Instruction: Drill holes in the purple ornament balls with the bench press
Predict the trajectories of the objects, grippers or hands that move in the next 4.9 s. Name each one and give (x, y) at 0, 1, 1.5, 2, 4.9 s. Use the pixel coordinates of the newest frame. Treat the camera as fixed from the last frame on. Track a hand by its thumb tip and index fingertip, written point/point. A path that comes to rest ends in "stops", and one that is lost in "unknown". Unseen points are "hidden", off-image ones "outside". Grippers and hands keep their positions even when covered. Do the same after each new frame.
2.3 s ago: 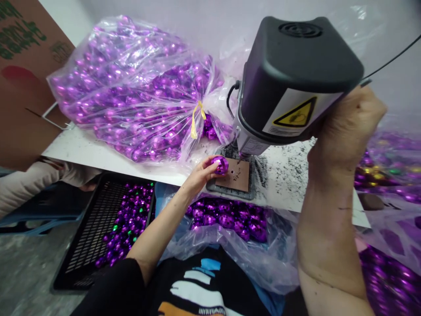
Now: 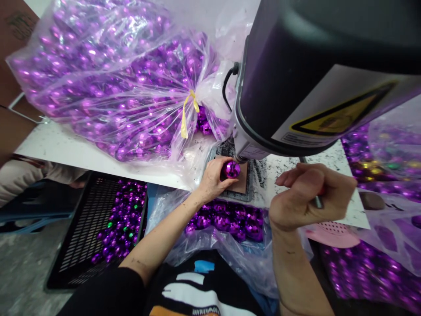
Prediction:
metal press lever with red grip: (314, 193) outside hidden hidden (413, 118)
purple ornament ball: hidden hidden hidden (204, 138) (229, 168)
left hand: (240, 179)/(235, 161) (237, 184)/(230, 164) (211, 146)/(216, 140) (210, 145)/(207, 131) (237, 175)/(230, 159)
right hand: (308, 172)/(300, 168) outside/(348, 123) unknown

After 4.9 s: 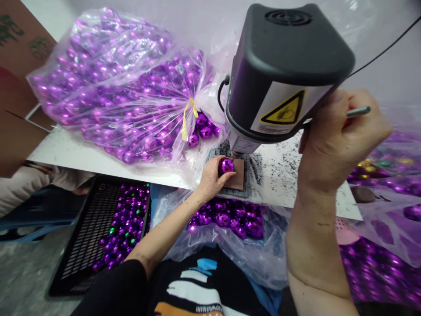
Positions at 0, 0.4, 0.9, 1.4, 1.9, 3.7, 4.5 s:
metal press lever with red grip: (349, 113) (345, 120) (303, 171) (299, 174) (289, 175) (354, 111) (352, 118)
left hand: (234, 173)/(227, 158) (236, 174)/(230, 159) (236, 174)/(230, 160) (235, 174)/(229, 160) (235, 174)/(229, 161) (208, 167)/(215, 163) (211, 138)/(210, 127)
right hand: (340, 85)/(320, 124) (340, 91)/(313, 125) (295, 156)/(284, 153) (287, 162)/(282, 152) (276, 168)/(277, 156) (352, 84)/(307, 124) (345, 90)/(312, 133)

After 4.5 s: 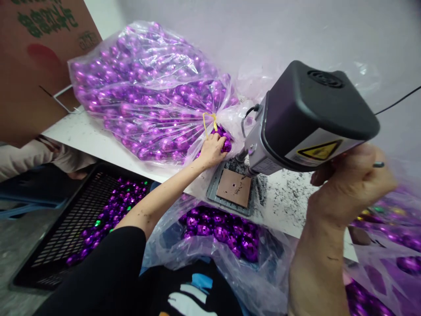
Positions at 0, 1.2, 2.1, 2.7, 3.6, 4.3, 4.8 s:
metal press lever with red grip: (374, 165) (373, 166) (372, 167) (320, 201) (306, 202) (352, 159) (377, 158)
purple ornament ball: (225, 145) (226, 180) (238, 181) (238, 182) (239, 182) (239, 183) hidden
left hand: (225, 151)/(226, 141) (229, 179)/(230, 175) (243, 190)/(240, 175) (242, 188)/(239, 176) (243, 189)/(240, 176) (243, 190)/(241, 175) (235, 217)/(237, 190)
right hand: (372, 142)/(332, 168) (372, 144)/(325, 156) (375, 146)/(327, 161) (311, 186)/(299, 187) (300, 190)/(295, 186) (377, 143)/(325, 155) (376, 137)/(324, 151)

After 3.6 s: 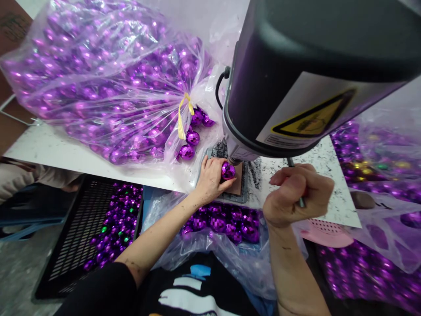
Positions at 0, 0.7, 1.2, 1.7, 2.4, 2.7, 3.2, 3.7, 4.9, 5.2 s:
metal press lever with red grip: (298, 191) (360, 126) (401, 117) (398, 118) (394, 119) (375, 121) (382, 123) (367, 160) (286, 180) (300, 180)
purple ornament ball: (193, 139) (193, 139) (193, 139) (199, 134) (209, 177) (214, 177) (225, 170) stops
left hand: (234, 176)/(228, 164) (234, 177)/(229, 162) (225, 211)/(224, 181) (202, 140)/(204, 127) (212, 188)/(215, 165) (220, 187)/(217, 166) (230, 178)/(226, 161) stops
right hand: (290, 176)/(284, 172) (407, 91)/(319, 125) (405, 81)/(319, 119) unknown

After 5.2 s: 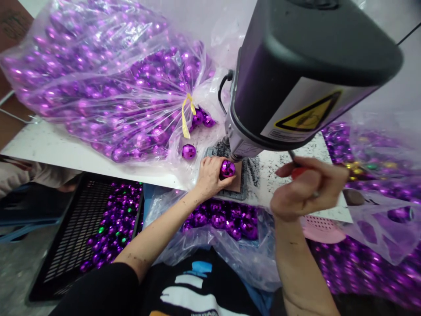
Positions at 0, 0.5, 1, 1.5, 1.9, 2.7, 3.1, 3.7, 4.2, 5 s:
metal press lever with red grip: (297, 173) (345, 111) (339, 112) (346, 110) (343, 109) (338, 114) (329, 140) (307, 180) (298, 181) (317, 177)
purple ornament ball: (227, 169) (224, 186) hidden hidden hidden hidden hidden hidden hidden hidden
purple ornament ball: (189, 152) (189, 152) (189, 150) (212, 169) (216, 165) (228, 168) stops
left hand: (234, 175)/(228, 162) (236, 197)/(229, 174) (197, 158)/(198, 147) (214, 177)/(213, 157) (215, 161)/(216, 166) (233, 175)/(230, 160) stops
right hand: (305, 167)/(294, 156) (391, 89)/(320, 121) (381, 86)/(319, 120) (388, 81)/(319, 117) (390, 85)/(320, 118) (386, 90)/(323, 123) (355, 125)/(312, 140) (290, 165)/(287, 167) (283, 171)/(280, 166) (300, 161)/(291, 159)

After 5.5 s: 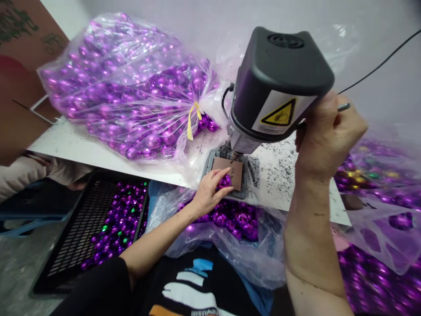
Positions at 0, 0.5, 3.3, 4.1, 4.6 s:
metal press lever with red grip: (337, 109) (333, 96) hidden (331, 105) (332, 103)
purple ornament ball: hidden hidden hidden (209, 165) (226, 168)
left hand: (232, 185)/(229, 168) (137, 218)/(132, 221) (198, 155)/(202, 145) (206, 156)/(212, 162) (231, 174)/(227, 161)
right hand: (331, 91)/(312, 125) (314, 80)/(313, 117) unknown

